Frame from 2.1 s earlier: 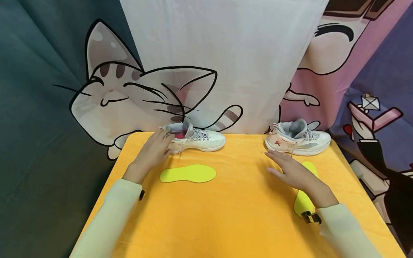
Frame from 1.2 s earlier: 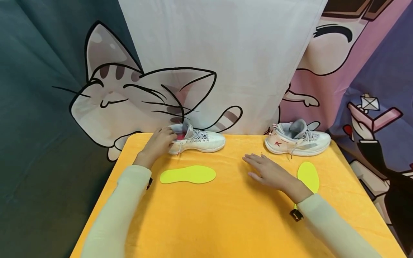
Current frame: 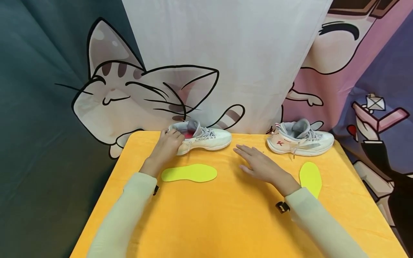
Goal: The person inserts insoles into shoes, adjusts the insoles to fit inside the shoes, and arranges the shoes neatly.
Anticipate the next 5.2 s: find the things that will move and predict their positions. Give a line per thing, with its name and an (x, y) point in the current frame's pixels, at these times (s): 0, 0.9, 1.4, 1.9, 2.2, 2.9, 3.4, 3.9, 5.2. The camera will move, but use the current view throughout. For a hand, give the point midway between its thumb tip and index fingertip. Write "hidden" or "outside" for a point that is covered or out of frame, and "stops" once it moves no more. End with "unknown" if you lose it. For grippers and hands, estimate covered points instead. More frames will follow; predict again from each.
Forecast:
white sneaker: (197, 139) (224, 160) (232, 171) (232, 172) (232, 173) (233, 172) (235, 172) (235, 174) (236, 176)
left hand: (181, 140) (208, 166) (218, 179) (220, 174) (211, 156) (215, 161) (217, 168) (226, 180) (230, 167)
right hand: (237, 159) (232, 163) (239, 172) (240, 173) (244, 178) (242, 186) (245, 178) (247, 173) (247, 175)

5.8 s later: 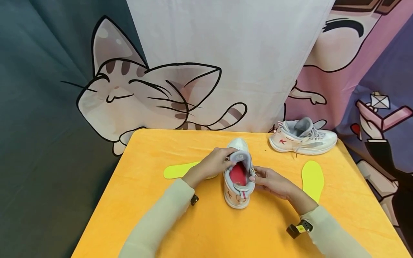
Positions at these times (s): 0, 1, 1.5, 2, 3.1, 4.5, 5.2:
left hand: (238, 159) (236, 149) (237, 155) (247, 154) (244, 145) (227, 146) (197, 157)

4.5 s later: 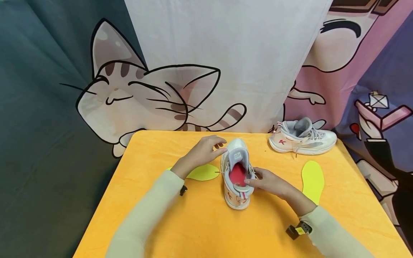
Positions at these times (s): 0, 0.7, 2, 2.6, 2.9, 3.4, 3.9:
yellow insole: (196, 173) (196, 173) (192, 171) (192, 170) (191, 164) (196, 157) (214, 150)
left hand: (226, 147) (197, 158) (189, 168) (187, 168) (185, 164) (189, 157) (198, 153)
right hand: (244, 177) (251, 172) (271, 168) (270, 167) (269, 165) (268, 162) (261, 157)

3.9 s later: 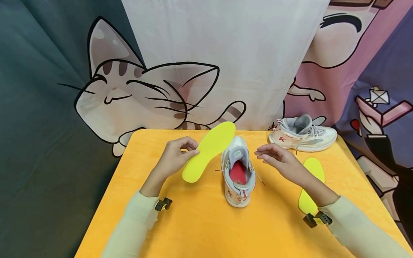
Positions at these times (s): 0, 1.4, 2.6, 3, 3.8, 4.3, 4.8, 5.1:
yellow insole: (208, 150) (234, 149) (246, 153) (247, 148) (263, 150) (266, 155) (276, 157) (282, 157)
left hand: (198, 152) (225, 152) (225, 133) (230, 139) (236, 148) (237, 151) (232, 155) (229, 159)
right hand: (261, 155) (242, 166) (251, 154) (245, 148) (258, 152) (260, 156) (266, 157) (271, 158)

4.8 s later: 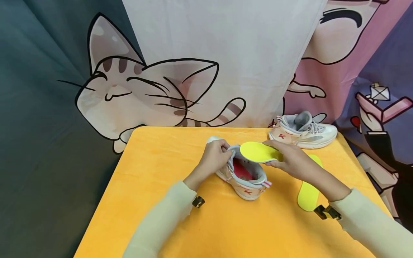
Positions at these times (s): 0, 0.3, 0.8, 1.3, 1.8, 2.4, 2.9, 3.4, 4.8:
yellow insole: (274, 153) (280, 154) (278, 158) (273, 159) (269, 161) (262, 163) (256, 165) (252, 167) (241, 169)
left hand: (232, 152) (228, 156) (229, 156) (229, 154) (205, 148) (205, 151) stops
right hand: (265, 154) (270, 154) (268, 161) (262, 167) (257, 167) (249, 169) (245, 171) (263, 174) (251, 176)

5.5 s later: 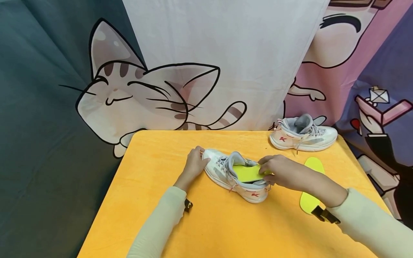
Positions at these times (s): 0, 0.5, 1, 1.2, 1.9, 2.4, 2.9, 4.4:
yellow insole: (246, 173) (244, 174) (241, 173) (241, 174) (244, 174) (242, 176) (243, 176) (237, 172)
right hand: (263, 180) (257, 181) (249, 181) (251, 181) (259, 176) (255, 181) (252, 174) (239, 180)

